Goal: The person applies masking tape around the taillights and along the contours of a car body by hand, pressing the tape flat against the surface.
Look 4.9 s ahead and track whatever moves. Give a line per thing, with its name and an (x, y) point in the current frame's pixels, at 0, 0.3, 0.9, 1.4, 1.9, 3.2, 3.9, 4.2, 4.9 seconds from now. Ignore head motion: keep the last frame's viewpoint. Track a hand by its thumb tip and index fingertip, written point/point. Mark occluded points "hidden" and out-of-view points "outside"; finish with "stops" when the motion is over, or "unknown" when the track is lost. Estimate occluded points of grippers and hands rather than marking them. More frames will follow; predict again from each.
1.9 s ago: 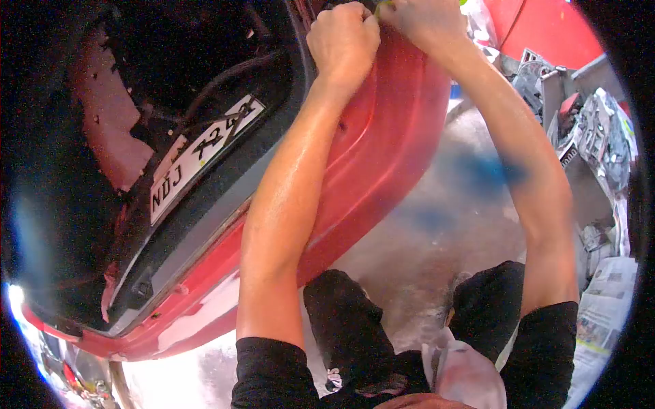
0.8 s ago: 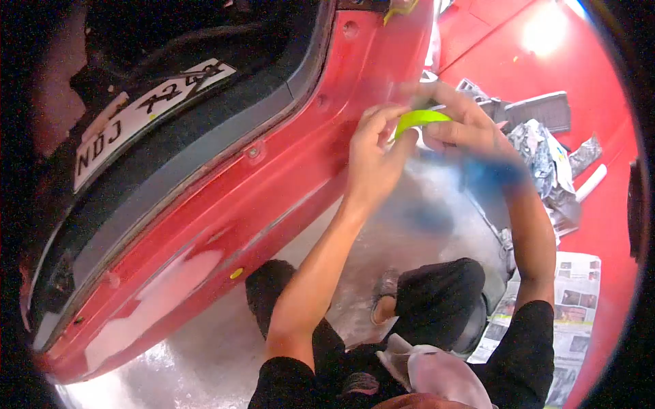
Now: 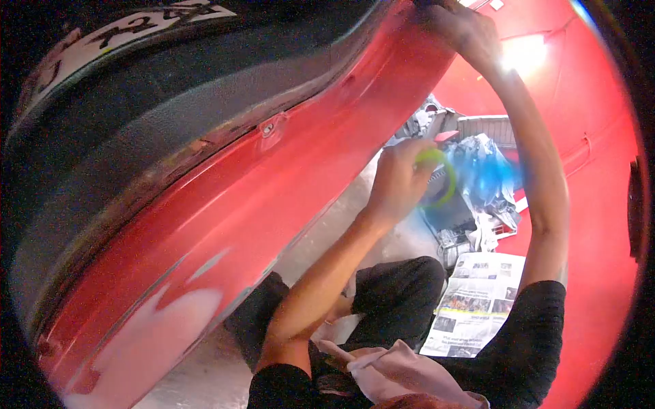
left hand: (434, 161)/(432, 145) (430, 157)/(427, 145) (432, 158)/(431, 145) (432, 162)/(430, 149) (431, 162)/(428, 149) (425, 162)/(423, 148) stops
right hand: (439, 27)/(441, 20) (439, 25)/(441, 23) (439, 19)/(440, 13) (431, 18)/(437, 10) (432, 13)/(436, 7) (447, 18)/(450, 12) (432, 9)/outside (469, 8)/outside (437, 43)/(421, 17)

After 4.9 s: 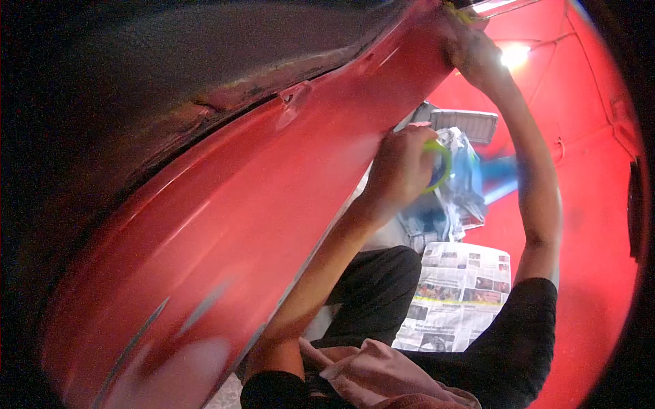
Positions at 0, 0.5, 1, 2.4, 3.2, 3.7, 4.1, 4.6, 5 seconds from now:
neon yellow masking tape roll: (432, 166) (433, 165) (452, 165) (445, 197) (445, 148) (441, 147) (464, 76) (459, 53) (474, 47)
left hand: (431, 150)/(432, 135) (437, 154)/(436, 137) (445, 164)/(453, 117) (443, 196)/(439, 194) (468, 37)/(468, 28) (453, 18)/(448, 9) (484, 100)/(476, 86) (476, 30)/(458, 18) (483, 26)/(485, 21)
right hand: (451, 36)/(442, 8) (462, 48)/(456, 31) (461, 187)/(452, 166) (441, 200)/(452, 188) (445, 173)/(432, 166) (441, 175)/(428, 166) (469, 92)/(450, 87) (461, 81)/(447, 81) (488, 68)/(467, 53)

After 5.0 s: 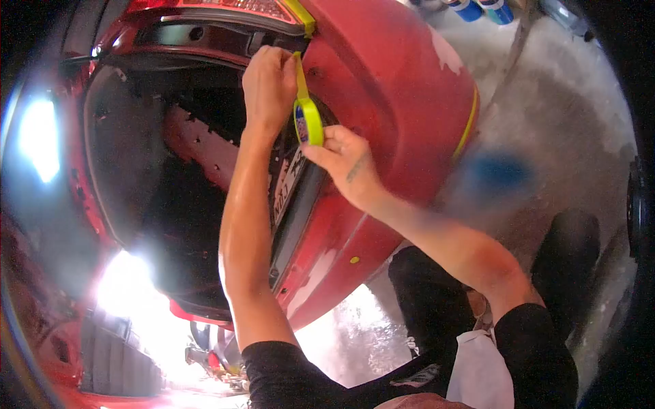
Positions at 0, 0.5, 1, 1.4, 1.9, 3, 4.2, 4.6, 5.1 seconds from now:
neon yellow masking tape roll: (308, 124) (288, 114) (294, 108) (294, 107) (292, 109) (289, 104) (276, 112) stops
left hand: (295, 58)/(289, 58) (299, 44)/(302, 40) (303, 48)/(310, 41) (300, 50)/(305, 42) (303, 46)/(297, 48) (300, 125)/(291, 109) (283, 115)/(280, 128) (282, 112)/(280, 128) (278, 111)/(276, 120)
right hand: (306, 148)/(311, 141) (289, 122)/(285, 118) (298, 111)/(291, 109) (297, 112)/(291, 110) (296, 114)/(291, 110) (313, 85)/(311, 45) (319, 85)/(306, 42) (316, 91)/(312, 44) (324, 86)/(296, 50)

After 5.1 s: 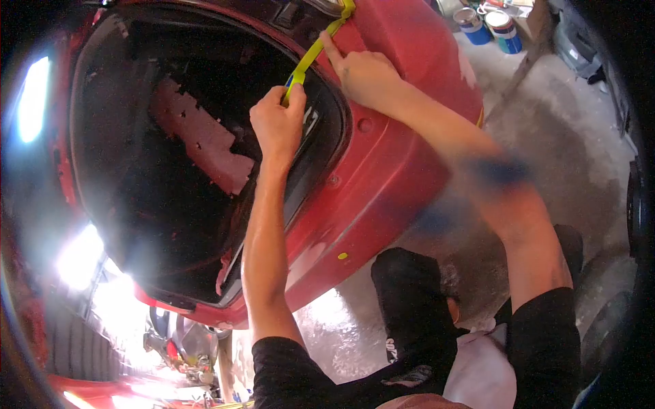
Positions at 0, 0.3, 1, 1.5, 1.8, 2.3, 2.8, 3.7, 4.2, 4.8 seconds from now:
neon yellow masking tape roll: (295, 85) (289, 84) (288, 89) (284, 91) (286, 87) (281, 94) (279, 101) (282, 149) (248, 186) (256, 284)
left hand: (298, 86)/(290, 97) (296, 79)/(287, 98) (301, 81)/(295, 93) (295, 83)/(289, 91) (291, 81)/(288, 88) (292, 87)/(291, 89) (301, 91)/(301, 104) (289, 142)/(289, 144) (253, 186)/(259, 182) (263, 287)/(259, 285)
right hand: (346, 73)/(328, 30) (347, 78)/(317, 41) (310, 45)/(309, 39) (301, 48)/(311, 44) (298, 55)/(308, 50) (293, 66)/(305, 56) (291, 69)/(303, 59) (292, 67)/(286, 54) (303, 86)/(292, 72) (266, 205)/(260, 203)

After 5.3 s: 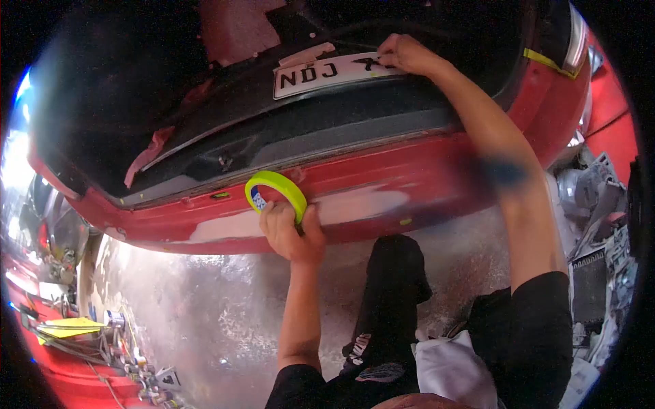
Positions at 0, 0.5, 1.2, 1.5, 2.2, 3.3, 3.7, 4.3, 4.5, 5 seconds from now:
neon yellow masking tape roll: (275, 199) (276, 199) (526, 256) (516, 250) (513, 238) (508, 234) (508, 231) (506, 235) stops
thin metal cutter blade: (368, 60) (378, 40) (574, 115) (586, 111) (570, 76) (566, 76) (566, 79) stops
left hand: (311, 202)/(295, 203) (308, 205)/(293, 204) (524, 282)/(523, 267) (519, 263)/(518, 250) (519, 249)/(518, 239) (515, 242)/(513, 232) (514, 241)/(511, 233) (509, 244)/(505, 237) stops
right hand: (381, 61)/(379, 52) (394, 48)/(392, 45) (584, 134)/(583, 117) (586, 117)/(584, 106) (578, 88)/(575, 76) (571, 90)/(564, 72) (570, 94)/(570, 91) (567, 101)/(570, 100) (565, 101)/(567, 98) (562, 98)/(566, 99)

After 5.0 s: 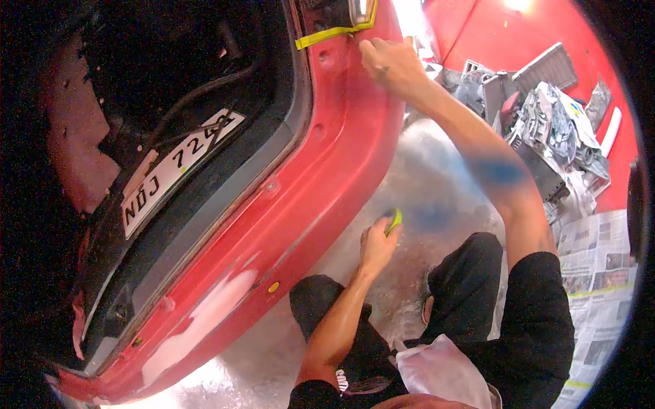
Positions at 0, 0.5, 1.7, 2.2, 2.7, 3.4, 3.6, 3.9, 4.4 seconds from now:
neon yellow masking tape roll: (393, 221) (392, 221) (390, 220) (401, 226) (411, 231) (395, 233) (392, 236) (389, 231) (442, 168)
thin metal cutter blade: (357, 40) (356, 39) (365, 44) (359, 32) (331, 94) (291, 194) (297, 199) (307, 195) (307, 195)
left hand: (400, 226)/(392, 222) (399, 225)/(393, 223) (397, 225)/(390, 225) (407, 225)/(400, 228) (416, 232)/(411, 230) (399, 237)/(393, 235) (397, 238)/(390, 238) (387, 239)/(387, 241) (444, 194)/(440, 186)
right hand: (365, 57)/(369, 54) (368, 53)/(369, 49) (376, 56)/(372, 49) (358, 31)/(354, 9) (347, 34)/(348, 4) (291, 198)/(288, 182) (307, 208)/(297, 182) (379, 169)/(378, 151) (452, 187)/(441, 180)

